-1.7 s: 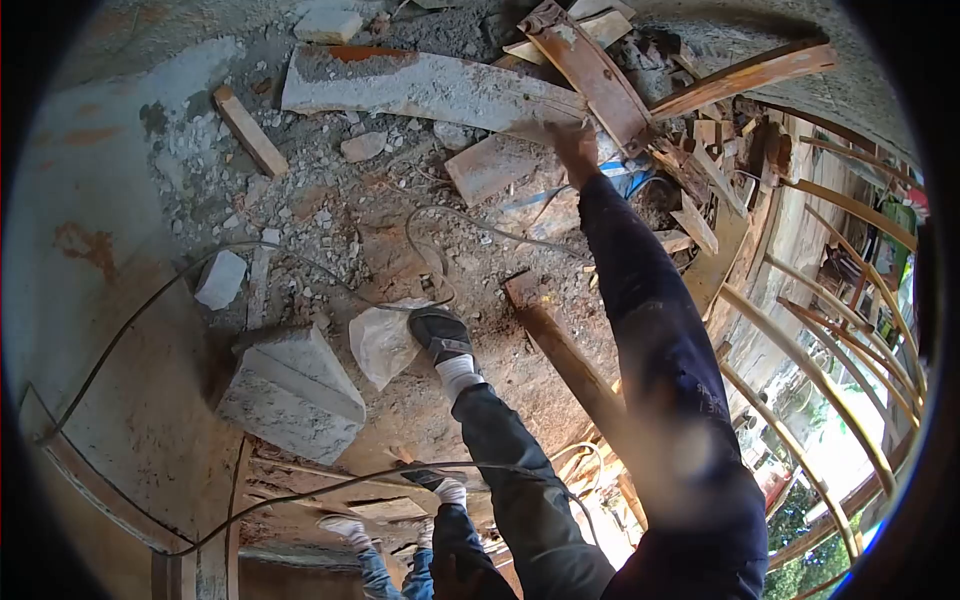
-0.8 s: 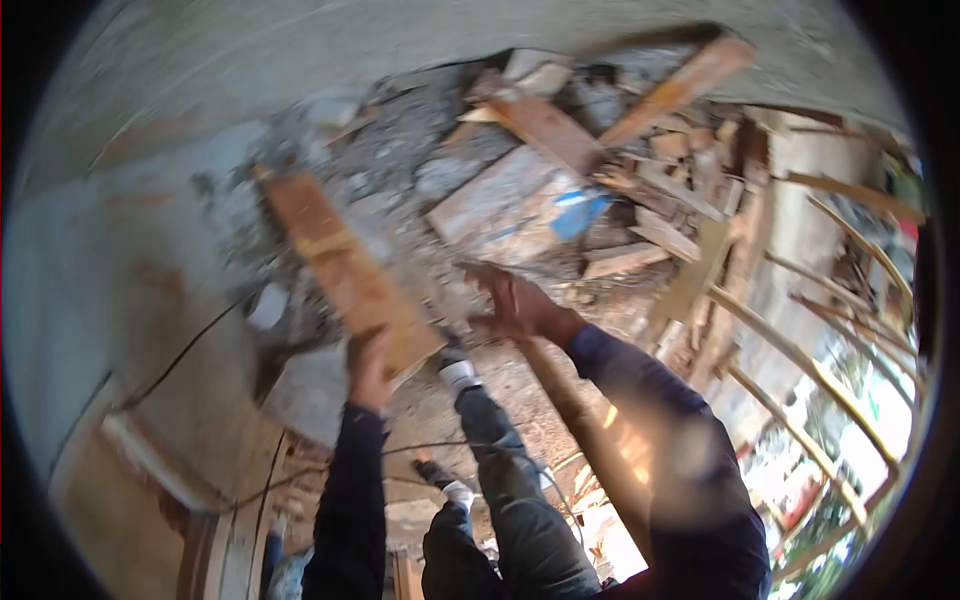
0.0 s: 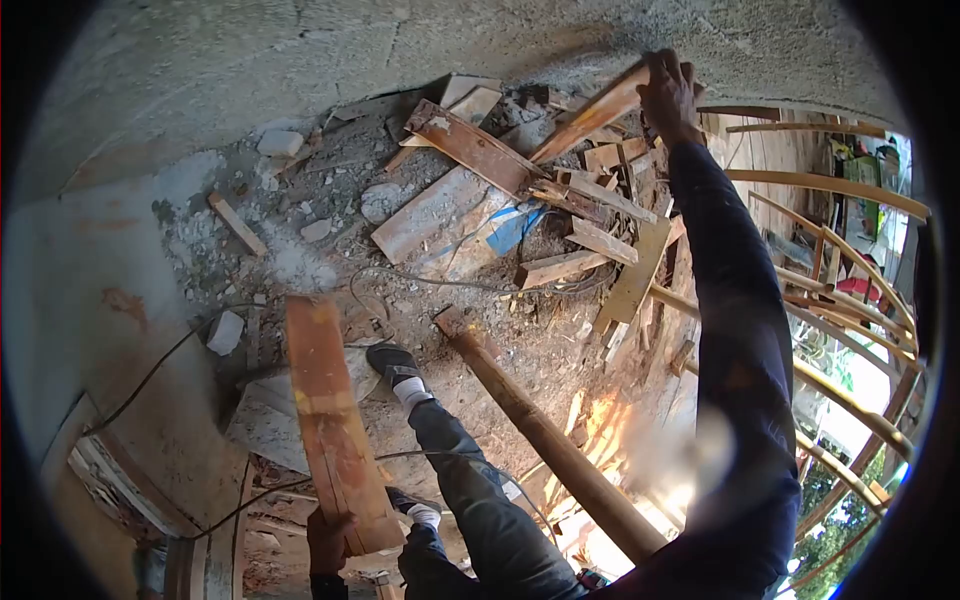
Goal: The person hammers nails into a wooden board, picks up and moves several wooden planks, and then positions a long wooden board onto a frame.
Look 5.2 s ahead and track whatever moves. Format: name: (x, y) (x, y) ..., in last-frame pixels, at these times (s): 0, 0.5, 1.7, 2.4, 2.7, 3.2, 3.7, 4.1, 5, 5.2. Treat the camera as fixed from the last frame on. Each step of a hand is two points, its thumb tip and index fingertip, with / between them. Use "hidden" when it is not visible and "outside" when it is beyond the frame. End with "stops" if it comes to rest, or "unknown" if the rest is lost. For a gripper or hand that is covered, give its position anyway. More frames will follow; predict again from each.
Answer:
long orange-brown plank with one dusty side: (333, 427) outside outside outside outside hidden hidden hidden hidden hidden
orange wooden plank with white and yellow paint spots: (593, 115) (587, 254) outside outside (139, 577) (116, 537) hidden hidden hidden hidden
left hand: (352, 517)/(344, 505) outside outside outside outside outside unknown
right hand: (642, 82)/(649, 49) (643, 388)/(629, 383) unknown

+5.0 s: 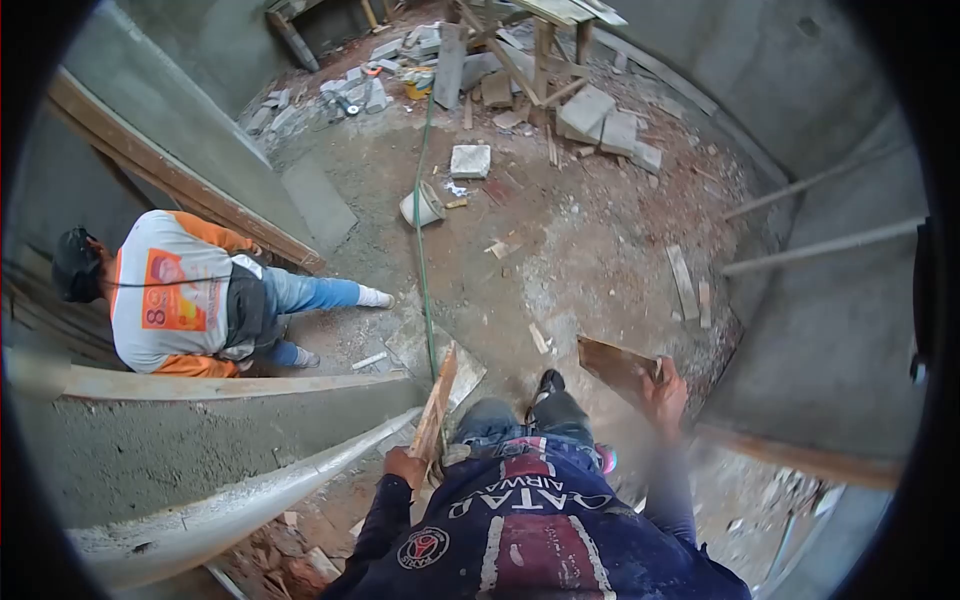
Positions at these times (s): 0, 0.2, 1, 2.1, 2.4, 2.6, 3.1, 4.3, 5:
long orange-brown plank with one dusty side: (434, 408) (429, 359) (364, 116) (326, 33) (330, 16) (335, 11) outside outside outside
orange wooden plank with white and yellow paint spots: (619, 372) (603, 258) (452, 39) outside outside outside outside outside outside
left hand: (423, 461)/(410, 459) (429, 419)/(422, 419) (371, 164)/(368, 165) (320, 56)/(319, 58) (320, 37)/(319, 38) (324, 28)/(324, 29) (336, 6)/(337, 7) outside outside
right hand: (644, 372)/(656, 366) (627, 249)/(638, 244) (467, 23)/(471, 21) outside outside outside outside outside outside

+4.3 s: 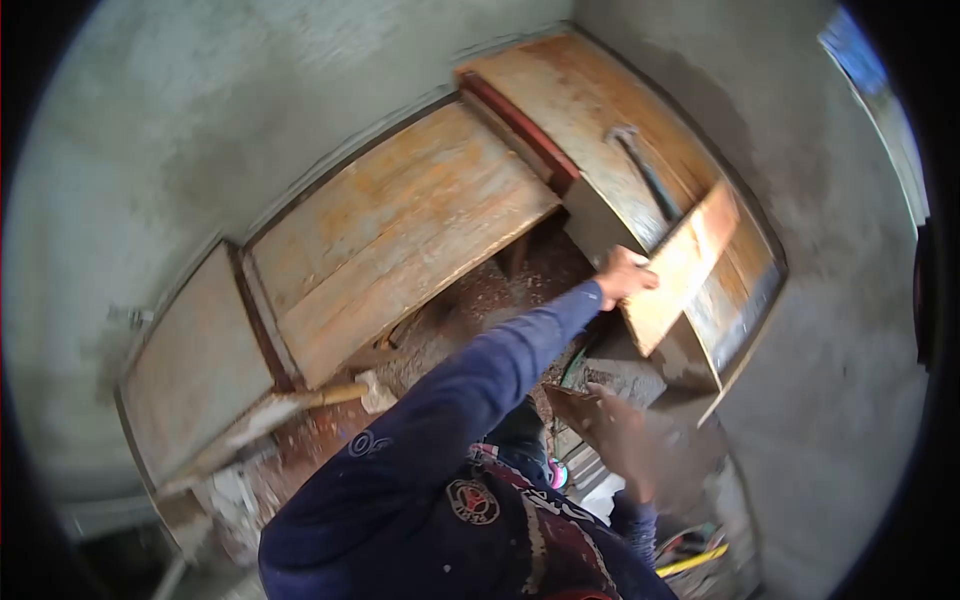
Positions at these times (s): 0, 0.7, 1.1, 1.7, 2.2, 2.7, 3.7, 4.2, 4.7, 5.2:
long orange-brown plank with one dusty side: (682, 267) (480, 332) hidden hidden hidden hidden hidden hidden hidden hidden
orange wooden plank with white and yellow paint spots: (588, 420) (403, 294) (278, 310) (264, 299) (259, 309) stops
left hand: (655, 285)/(652, 280) (420, 388)/(383, 335) (346, 384)/(305, 365) (278, 350)/(288, 346) (312, 384)/(291, 382) (309, 394)/(296, 386) (305, 394)/(286, 381) stops
right hand: (590, 424)/(595, 389) (349, 233)/(339, 213) (231, 183)/(230, 228) (224, 238)/(241, 248) (218, 239)/(235, 248) (214, 242)/(230, 248) (216, 240)/(236, 247) (220, 247)/(240, 263) (221, 257)/(240, 270) (221, 258)/(238, 272)

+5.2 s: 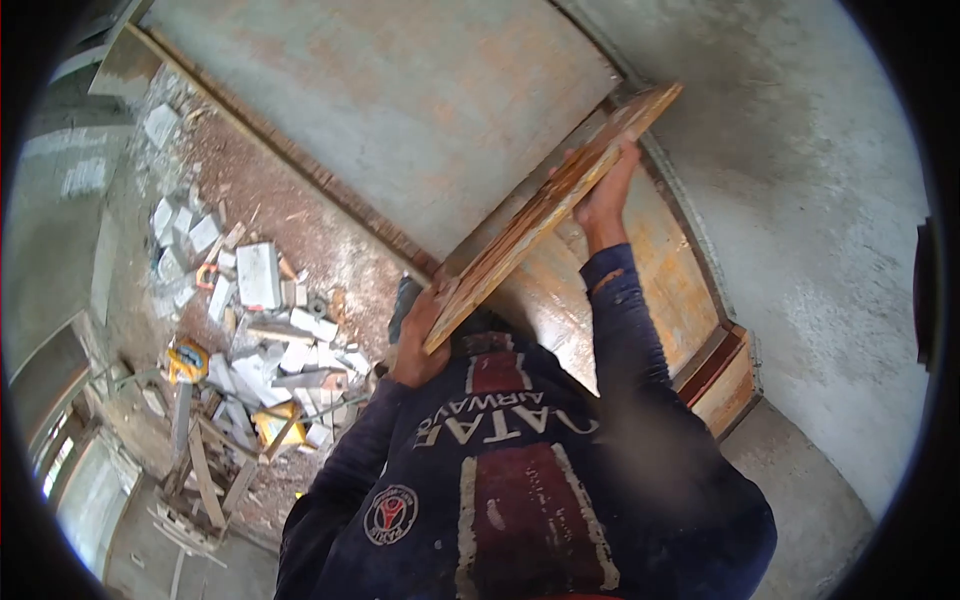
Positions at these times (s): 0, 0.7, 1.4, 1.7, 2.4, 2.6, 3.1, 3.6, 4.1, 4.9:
orange wooden plank with white and yellow paint spots: (547, 214) (558, 198) (562, 206) (562, 204) (564, 202) (567, 205) (563, 207) (569, 203) (573, 204) (588, 241)
left hand: (445, 318)/(456, 287) (452, 312)/(458, 284) (446, 332)/(461, 283) (446, 330)/(461, 283) (447, 332)/(462, 285) (447, 335)/(463, 285) (470, 380)/(457, 285) (463, 356)/(459, 285) (463, 359)/(463, 288) (438, 382)/(444, 301)
right hand: (630, 135)/(594, 141) (629, 137)/(599, 132) (638, 136)/(602, 139) (639, 135)/(604, 137) (643, 136)/(604, 139) (646, 139)/(607, 138) (649, 137)/(607, 135) (651, 138)/(609, 136) (656, 139)/(617, 137) (643, 198)/(627, 187)

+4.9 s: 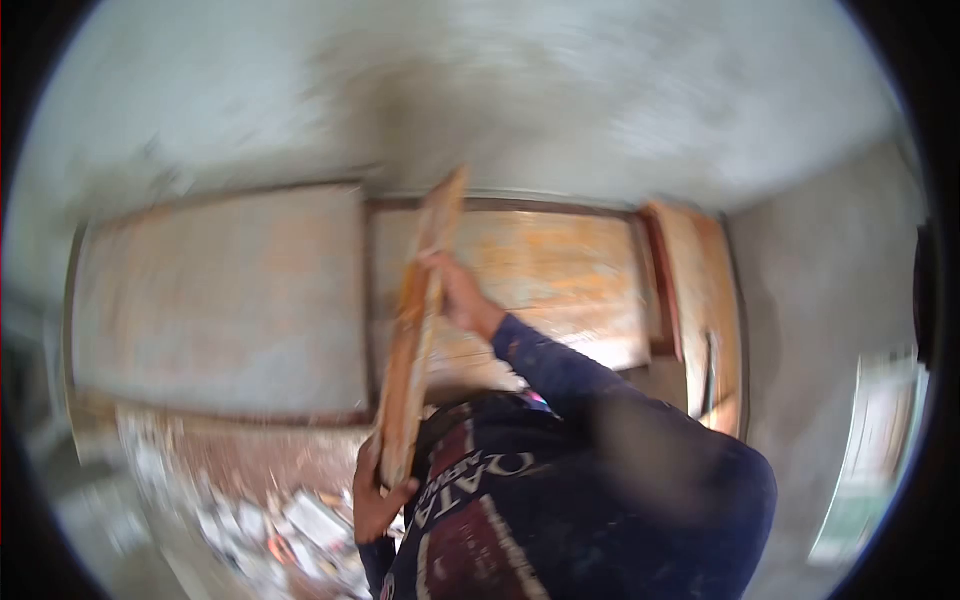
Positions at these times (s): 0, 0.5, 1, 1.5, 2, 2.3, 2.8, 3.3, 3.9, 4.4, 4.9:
long orange-brown plank with one dusty side: (723, 417) (723, 417) (723, 417) (723, 417) (723, 417) (723, 417) (676, 441) hidden hidden hidden (382, 487)
orange wooden plank with white and yellow paint spots: (418, 318) (480, 337) (564, 356) (595, 366) (634, 403) (644, 451) (629, 453) (654, 436) (570, 419) (423, 375) (323, 422)
left hand: (419, 484)/(382, 434) (460, 470)/(449, 401) (585, 448)/(597, 381) (639, 430)/(648, 374) (665, 426)/(661, 391) (661, 439)/(666, 413) (651, 439)/(651, 418) (615, 433)/(613, 407) (557, 461)/(545, 433) (442, 531)/(445, 525) (465, 529)/(461, 524)
right hand: (424, 254)/(417, 256) (574, 340)/(578, 320) (672, 365)/(677, 355) (699, 364)/(696, 360) (727, 393)/(724, 396) (725, 428)/(726, 429) (713, 438)/(713, 450) (726, 396)/(734, 388) (719, 425)/(730, 387) (523, 545)/(492, 556) (411, 550)/(378, 546)

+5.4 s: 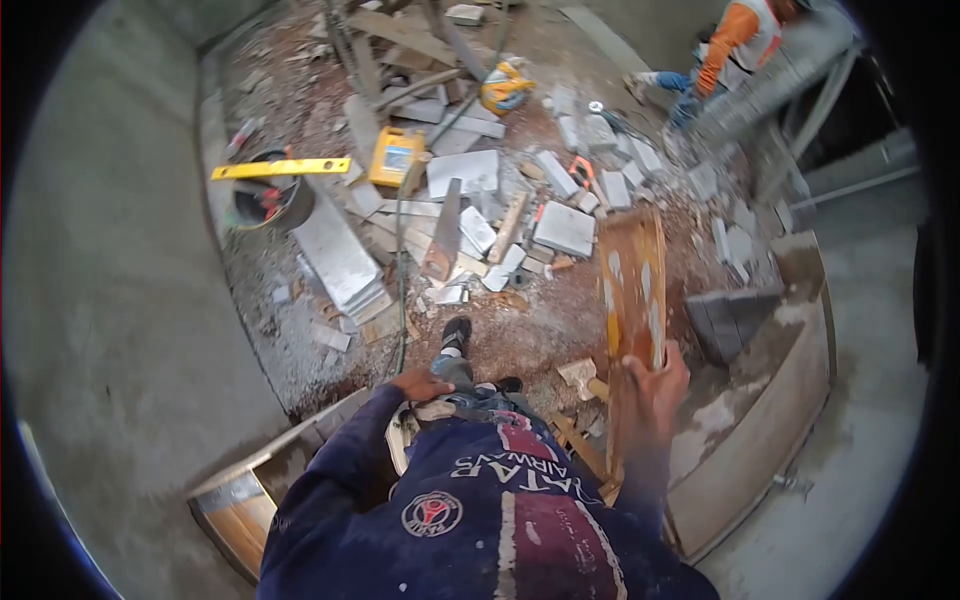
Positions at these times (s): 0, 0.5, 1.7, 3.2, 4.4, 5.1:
orange wooden plank with white and yellow paint spots: (636, 337) (639, 245) (526, 202) stops
left hand: (453, 388)/(440, 393) (403, 364)/(401, 377) (420, 357)/(463, 342) (573, 464)/(587, 465) (523, 497)/(535, 517) (478, 490)/(514, 522)
right hand: (633, 361)/(655, 347) (622, 208)/(648, 199) (500, 434)/(512, 426) (670, 553)/(672, 575) outside (517, 575)/(520, 583)

